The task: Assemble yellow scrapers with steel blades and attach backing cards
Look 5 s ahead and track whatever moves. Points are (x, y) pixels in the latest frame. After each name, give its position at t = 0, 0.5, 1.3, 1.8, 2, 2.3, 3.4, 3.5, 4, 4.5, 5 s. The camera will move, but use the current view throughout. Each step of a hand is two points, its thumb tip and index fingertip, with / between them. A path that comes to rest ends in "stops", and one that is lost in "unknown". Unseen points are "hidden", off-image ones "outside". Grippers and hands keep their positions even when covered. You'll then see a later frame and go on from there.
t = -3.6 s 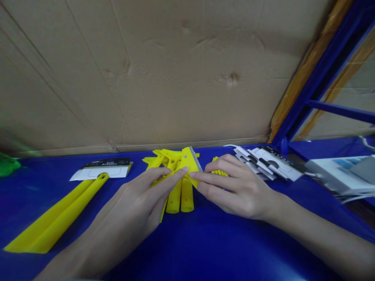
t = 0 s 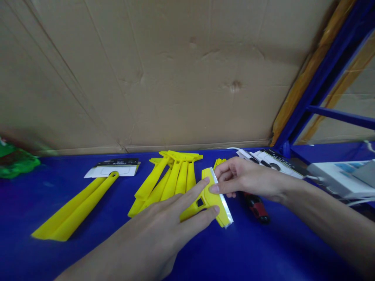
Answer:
yellow scraper with steel blade: (190, 209) (197, 191) (195, 167) (171, 201) (168, 204) (169, 209) (173, 207) (171, 207) (166, 208) (170, 208) (177, 216)
small silver screw: hidden hidden hidden hidden (224, 190) (224, 193) (211, 177) (209, 175) (202, 173) (205, 174) (213, 183)
small silver screw: hidden hidden hidden hidden hidden hidden hidden hidden hidden (226, 192) (210, 172)
left hand: (163, 225)/(220, 210) (177, 203)/(218, 199) (183, 178)/(210, 175) (193, 174)/(188, 161) (189, 178)/(187, 163) (186, 179)/(187, 166) (187, 187)/(195, 174) (188, 184)/(194, 170) (186, 180)/(187, 167) (187, 183)/(189, 167) (198, 191)/(200, 177)
right hand: (207, 201)/(215, 190) (211, 183)/(219, 183) (231, 169)/(232, 172) (233, 188)/(230, 190) (232, 187)/(229, 191) (231, 188)/(231, 195) (210, 178)/(217, 165) (217, 167)/(222, 161) (230, 182)/(226, 187) (230, 188)/(227, 195) (218, 171)/(233, 176)

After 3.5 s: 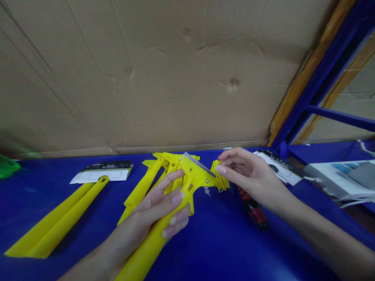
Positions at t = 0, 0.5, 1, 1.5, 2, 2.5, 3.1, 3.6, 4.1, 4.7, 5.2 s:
yellow scraper with steel blade: (165, 219) (160, 219) (164, 219) (172, 228) (172, 236) (178, 234) (177, 238) (171, 232) (170, 233) (170, 235) (166, 227)
red and black screwdriver: (249, 201) (249, 201) (249, 201) (249, 201) (249, 201) (249, 201) (249, 201) (249, 201) (248, 197) (276, 187) (271, 171)
small silver screw: (207, 181) (199, 179) (203, 180) (211, 190) (216, 199) (220, 202) (222, 203) (212, 191) (212, 191) (214, 191) (203, 183)
small silver screw: hidden hidden (224, 197) (208, 179) hidden hidden hidden (201, 178) (200, 178) (200, 179) (189, 171)
left hand: (183, 192)/(190, 175) (181, 187)/(183, 171) (182, 191)/(185, 171) (195, 200)/(196, 183) (199, 208)/(201, 191) (201, 211)/(203, 194) (200, 213)/(206, 193) (198, 202)/(193, 177) (197, 201)/(193, 176) (198, 203)/(194, 178) (188, 195)/(181, 170)
right hand: (215, 172)/(220, 165) (228, 186)/(225, 192) (228, 192)/(225, 200) (216, 177)/(233, 185) (206, 185)/(223, 179) (207, 186)/(213, 175) (205, 191)/(217, 182) (240, 184)/(254, 184) (233, 208)/(253, 196) (259, 183)/(274, 178) (276, 167)/(268, 163)

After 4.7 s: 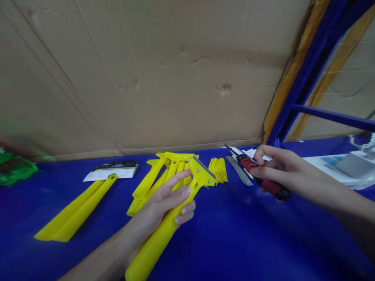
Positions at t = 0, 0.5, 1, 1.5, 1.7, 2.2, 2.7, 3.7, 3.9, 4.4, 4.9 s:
yellow scraper with steel blade: (172, 217) (168, 213) (167, 213) (168, 215) (168, 214) (168, 215) (167, 215) (169, 216) (167, 214) (168, 211) (167, 204)
red and black screwdriver: (257, 171) (253, 158) (255, 160) (263, 164) (259, 165) (255, 164) (254, 163) (247, 167) (245, 166) (241, 163) (238, 164)
small silver screw: (209, 181) (200, 175) (198, 174) (201, 176) (202, 176) (203, 177) (204, 176) (198, 176) (197, 175) (195, 174) (189, 169)
small silver screw: (197, 171) (188, 166) (186, 165) (188, 166) (188, 167) (190, 167) (188, 166) (187, 168) (186, 167) (184, 167) (181, 163)
left hand: (195, 189)/(193, 172) (187, 184)/(181, 166) (185, 182)/(179, 167) (187, 185)/(181, 168) (188, 184)/(184, 170) (188, 185)/(186, 171) (188, 186)/(186, 169) (187, 184)/(182, 169) (186, 184)/(182, 169) (185, 181)/(181, 170) (184, 179)/(177, 169)
right hand: (245, 170)/(259, 167) (258, 156)/(255, 155) (260, 159)/(262, 153) (268, 157)/(273, 155) (264, 158)/(269, 156) (259, 158)/(264, 157) (255, 153)/(263, 157) (248, 169)/(252, 160) (252, 172)/(252, 162) (256, 161)/(255, 146) (253, 159)/(250, 152)

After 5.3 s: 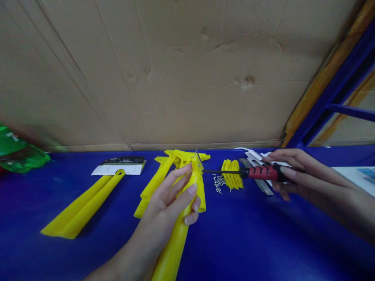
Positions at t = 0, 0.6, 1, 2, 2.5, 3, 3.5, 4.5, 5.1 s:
small silver screw: (203, 171) (207, 178) (206, 171) (207, 170) (207, 169) (204, 171) (207, 170) (205, 169) (206, 173)
right hand: (280, 164)/(268, 160) (281, 169)/(274, 160) (282, 169)/(272, 155) (285, 167)/(277, 160) (283, 160)/(279, 167) (276, 170)/(269, 171) (275, 170)/(268, 169) (280, 161)/(268, 165) (280, 163)/(270, 175)

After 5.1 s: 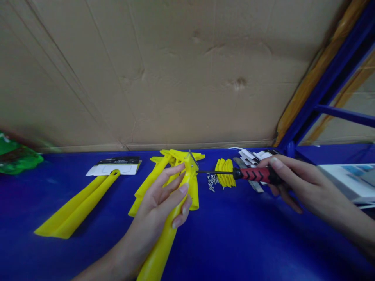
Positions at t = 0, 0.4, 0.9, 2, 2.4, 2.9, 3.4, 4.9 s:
red and black screwdriver: (251, 174) (254, 172) (251, 176) (263, 172) (259, 170) (254, 167) (256, 164) (247, 170)
small silver screw: (192, 165) (196, 166) (194, 165) (200, 171) (194, 166) (195, 168) (196, 169) (190, 165)
left hand: (191, 183)/(189, 170) (193, 185)/(190, 172) (195, 183)/(190, 170) (200, 184)/(193, 172) (198, 181)/(187, 169) (194, 186)/(189, 170) (196, 187)/(191, 171) (188, 182)/(186, 165)
right hand: (266, 161)/(260, 173) (267, 155)/(261, 173) (260, 175)/(248, 171) (273, 167)/(269, 163) (274, 180)/(272, 168) (277, 169)/(269, 154) (284, 156)/(274, 156) (273, 163)/(258, 163)

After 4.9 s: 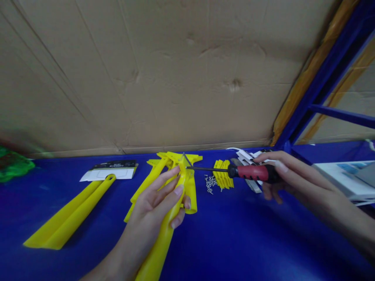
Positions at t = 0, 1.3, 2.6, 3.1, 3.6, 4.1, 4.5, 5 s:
right hand: (270, 164)/(255, 164) (268, 169)/(256, 164) (266, 169)/(256, 156) (267, 178)/(259, 161) (269, 166)/(264, 162) (269, 163)/(260, 165) (265, 176)/(262, 169) (267, 174)/(257, 168)

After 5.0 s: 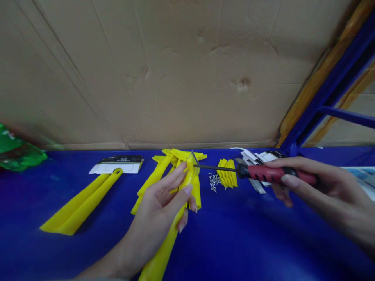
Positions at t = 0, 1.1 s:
right hand: (273, 174)/(262, 167) (262, 172)/(249, 171)

